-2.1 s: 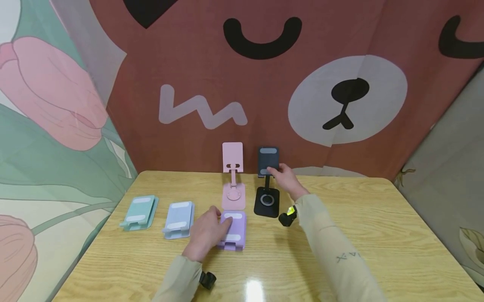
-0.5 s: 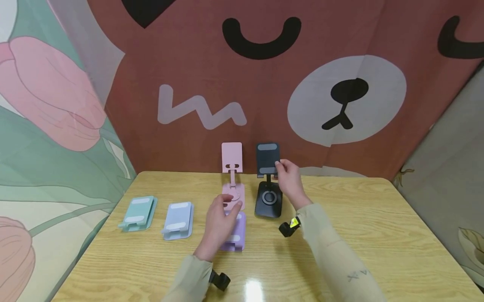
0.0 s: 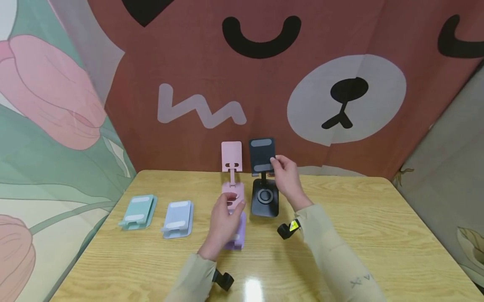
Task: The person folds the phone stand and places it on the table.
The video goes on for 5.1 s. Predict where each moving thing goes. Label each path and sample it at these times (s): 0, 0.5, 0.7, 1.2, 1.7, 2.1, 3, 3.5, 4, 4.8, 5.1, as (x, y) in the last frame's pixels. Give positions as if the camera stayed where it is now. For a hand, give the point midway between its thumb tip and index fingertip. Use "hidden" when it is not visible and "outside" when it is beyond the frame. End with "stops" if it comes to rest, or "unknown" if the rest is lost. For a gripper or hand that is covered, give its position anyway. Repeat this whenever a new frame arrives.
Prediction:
black folding phone stand: (264, 176) (254, 174) (250, 174) (246, 175) (244, 178) (246, 178) (247, 181) (249, 180) (246, 181) (246, 186) (244, 189)
right hand: (272, 159) (263, 156) (259, 155) (254, 157) (252, 160) (255, 154) (257, 144) (260, 146) (260, 151) (257, 161) (254, 167)

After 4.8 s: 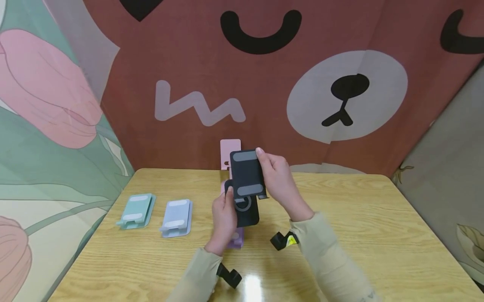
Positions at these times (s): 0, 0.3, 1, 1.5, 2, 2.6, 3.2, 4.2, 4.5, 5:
black folding phone stand: (246, 185) (244, 188) (244, 191) (245, 195) (246, 199) (250, 198) (249, 198) (249, 199) stops
left hand: (235, 196) (235, 195) (235, 192) (236, 192) (237, 190) (238, 185) (243, 187) (244, 188) stops
right hand: (256, 160) (254, 165) (252, 171) (255, 177) (255, 180) (260, 180) (258, 177) (252, 184) stops

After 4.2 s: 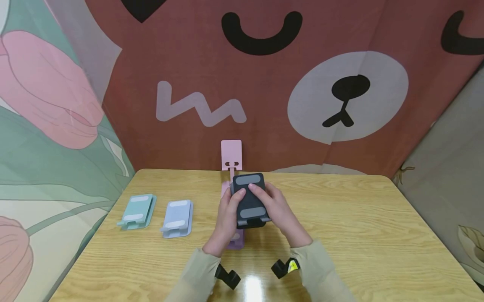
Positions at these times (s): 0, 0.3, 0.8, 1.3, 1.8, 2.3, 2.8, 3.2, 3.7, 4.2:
black folding phone stand: (250, 200) (250, 201) (251, 203) (251, 204) (252, 205) (252, 207) (253, 207) (253, 207) (254, 208) (257, 208)
right hand: (253, 185) (253, 186) (254, 187) (255, 190) (255, 191) (256, 192) (257, 194) (258, 194) (258, 195) (262, 192)

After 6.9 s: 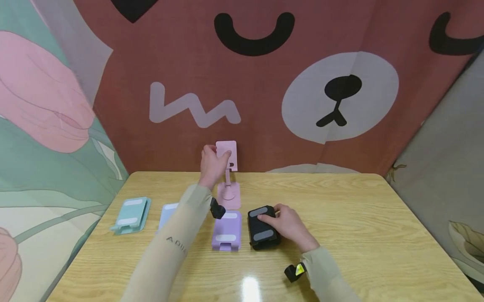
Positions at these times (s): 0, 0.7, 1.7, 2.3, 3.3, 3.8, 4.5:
pink folding phone stand: (228, 175) (228, 175) (228, 175) (228, 175) (233, 165) (241, 165) hidden
left hand: (224, 150) (224, 154) (222, 151) (221, 149) (227, 135) (233, 132) unknown
right hand: (267, 215) (270, 215) (269, 217) (269, 219) (269, 218) (274, 204) unknown

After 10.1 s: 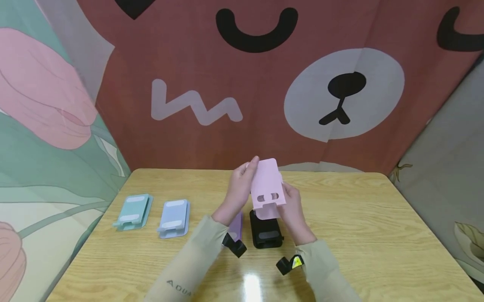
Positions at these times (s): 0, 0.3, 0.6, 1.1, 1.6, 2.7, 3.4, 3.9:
left hand: (260, 167) (252, 167) (257, 173) (263, 177) (259, 177) (261, 180) stops

